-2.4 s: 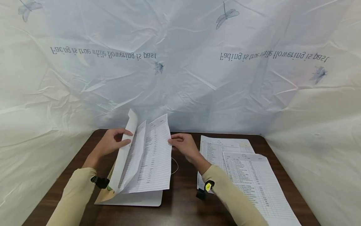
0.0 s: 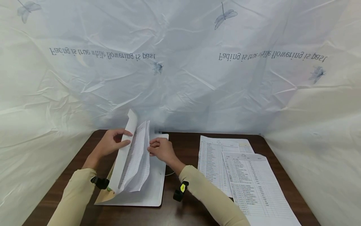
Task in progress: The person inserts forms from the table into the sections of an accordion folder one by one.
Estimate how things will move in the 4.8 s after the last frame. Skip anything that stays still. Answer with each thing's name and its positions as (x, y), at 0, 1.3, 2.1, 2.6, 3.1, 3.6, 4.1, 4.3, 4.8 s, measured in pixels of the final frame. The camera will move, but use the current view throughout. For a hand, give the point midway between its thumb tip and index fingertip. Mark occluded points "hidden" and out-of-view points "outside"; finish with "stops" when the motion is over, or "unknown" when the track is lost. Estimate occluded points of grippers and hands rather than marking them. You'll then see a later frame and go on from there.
printed white form: (256, 188) (256, 188) (256, 188) (256, 188) (256, 188) (254, 186) (255, 185) (255, 183) (252, 175)
right hand: (148, 148) (197, 138) (245, 151) (266, 165) (274, 174) (277, 179) (279, 180) (279, 180) (278, 170)

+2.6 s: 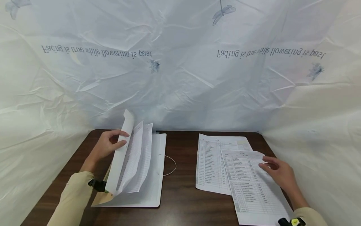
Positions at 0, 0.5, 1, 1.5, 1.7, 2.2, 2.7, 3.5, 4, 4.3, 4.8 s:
printed white form: (253, 186) (253, 186) (254, 185) (254, 184) (255, 183) (253, 174) (247, 167) (226, 154) (209, 149) (200, 149) (188, 150)
right hand: (264, 163) (272, 172) (275, 176) (278, 178) (278, 177) (277, 168) (270, 160) (249, 147) (232, 143) (223, 143) (210, 143)

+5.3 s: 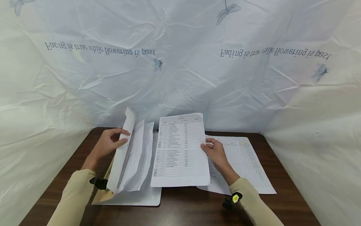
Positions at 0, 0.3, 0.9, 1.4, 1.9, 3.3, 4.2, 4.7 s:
printed white form: (181, 150) (177, 151) (169, 154) (166, 154) (166, 156) (159, 157) (155, 158) (152, 159)
right hand: (203, 143) (199, 144) (191, 146) (187, 144) (188, 147) (176, 147) (166, 150) (160, 152)

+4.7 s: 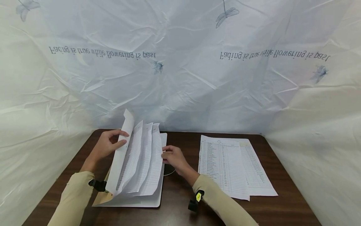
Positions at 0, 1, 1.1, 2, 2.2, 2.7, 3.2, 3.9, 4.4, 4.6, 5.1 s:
right hand: (161, 153) (152, 158) (152, 157) (185, 146) (199, 146) (227, 149) (240, 155) (244, 161) stops

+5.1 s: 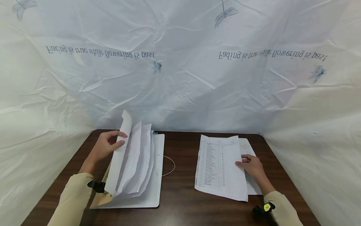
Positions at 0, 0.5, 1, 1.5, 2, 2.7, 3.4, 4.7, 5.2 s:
printed white form: (221, 166) (220, 165) (222, 163) (217, 159) (204, 155) (189, 156) (183, 159) (177, 156) (173, 159)
right hand: (243, 161) (242, 160) (244, 157) (239, 153) (226, 151) (210, 150) (201, 151) (194, 148) (192, 150)

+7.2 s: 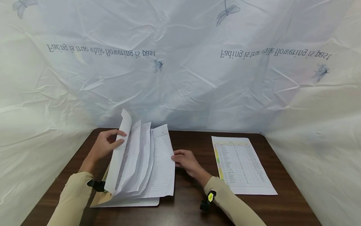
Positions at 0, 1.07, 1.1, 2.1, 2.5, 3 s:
printed white form: (160, 162) (155, 165) (155, 165) (152, 167) stops
right hand: (172, 157) (158, 160) (158, 160) (153, 161) (163, 156) (196, 148)

